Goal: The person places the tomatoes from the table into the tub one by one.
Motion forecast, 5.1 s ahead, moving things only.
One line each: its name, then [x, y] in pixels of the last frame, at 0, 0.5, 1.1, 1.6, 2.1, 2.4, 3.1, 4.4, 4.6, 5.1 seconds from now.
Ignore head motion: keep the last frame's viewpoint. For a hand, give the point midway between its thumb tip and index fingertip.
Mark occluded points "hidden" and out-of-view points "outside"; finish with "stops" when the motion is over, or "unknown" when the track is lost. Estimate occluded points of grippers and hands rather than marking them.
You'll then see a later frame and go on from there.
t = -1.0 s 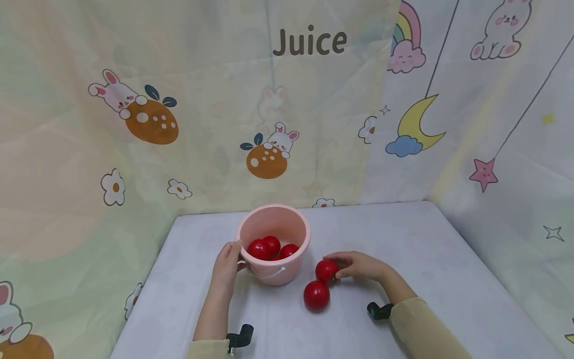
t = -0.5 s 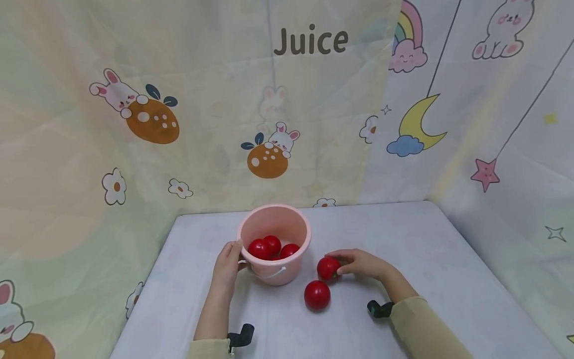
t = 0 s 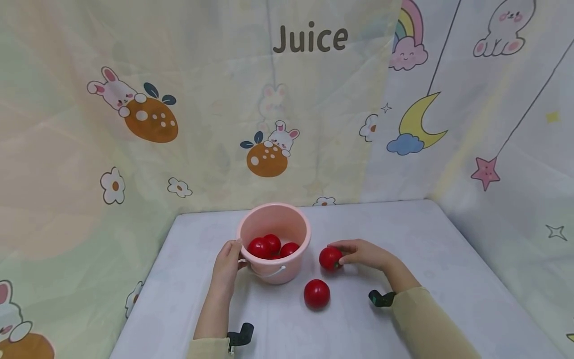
red tomato: [331, 258] [334, 233] [311, 203] [283, 213] [273, 238] [275, 246] hidden hidden hidden hidden
right hand: [335, 256] [337, 229] [313, 201] [285, 210] [272, 235] [274, 241] [272, 239] [315, 292] [315, 294] [319, 288]

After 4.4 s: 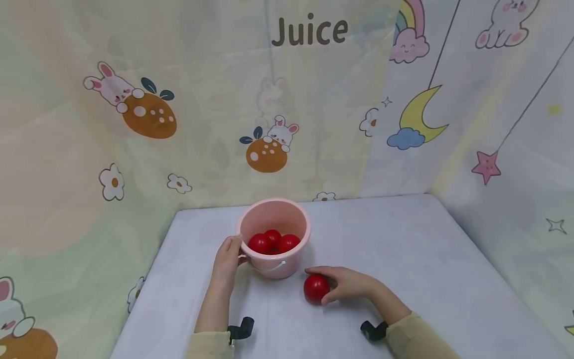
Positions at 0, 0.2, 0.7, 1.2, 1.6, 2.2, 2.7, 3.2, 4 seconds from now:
red tomato: [317, 288] [316, 288] [320, 283] [331, 238] [325, 213] [296, 198] [267, 203] [265, 224] [281, 228]
right hand: [315, 288] [315, 290] [320, 283] [331, 240] [325, 214] [296, 197] [267, 204] [264, 225] [271, 211]

